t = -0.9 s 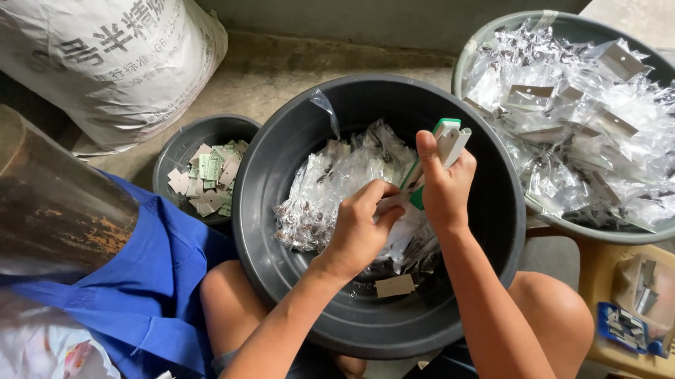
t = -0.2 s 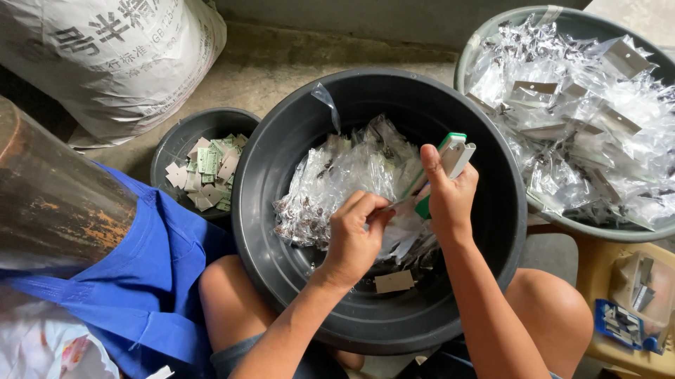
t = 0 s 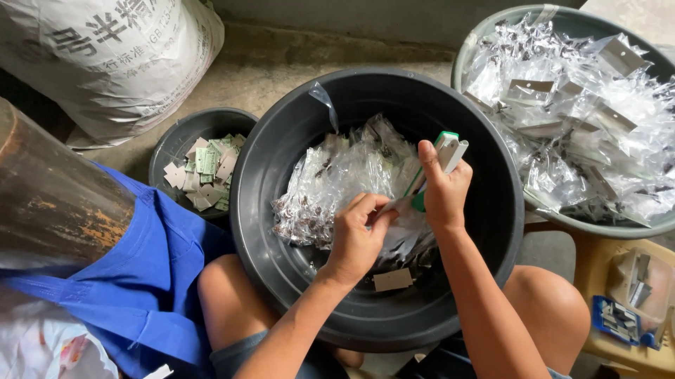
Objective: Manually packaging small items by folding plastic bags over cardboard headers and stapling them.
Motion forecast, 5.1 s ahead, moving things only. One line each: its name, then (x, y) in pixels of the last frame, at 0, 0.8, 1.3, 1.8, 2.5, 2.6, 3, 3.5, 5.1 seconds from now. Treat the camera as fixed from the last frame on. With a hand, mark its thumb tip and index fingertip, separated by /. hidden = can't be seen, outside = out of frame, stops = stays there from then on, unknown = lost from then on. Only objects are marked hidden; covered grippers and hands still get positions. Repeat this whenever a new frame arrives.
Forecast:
green and white stapler: (439, 165) (435, 165) (441, 166) (448, 171) (418, 205) (419, 203) (434, 200) (430, 203) hidden
clear plastic bags with cardboard header: (399, 219) (398, 216) (398, 219) (388, 231) (385, 205) (385, 207) (385, 199) (381, 196) hidden
left hand: (397, 209)/(392, 208) (396, 208)/(388, 205) (392, 211)/(374, 201) (384, 218)/(370, 206) (382, 208)/(378, 187) (375, 205)/(373, 200) (389, 183)/(351, 139) (361, 164)/(352, 151) (379, 243)/(384, 236)
right hand: (421, 143)/(426, 165) (425, 143)/(422, 162) (437, 146)/(431, 161) (433, 153)/(433, 163) (398, 206)/(415, 195) (399, 206)/(415, 194) (399, 211)/(417, 203) (404, 220)/(419, 207) unknown

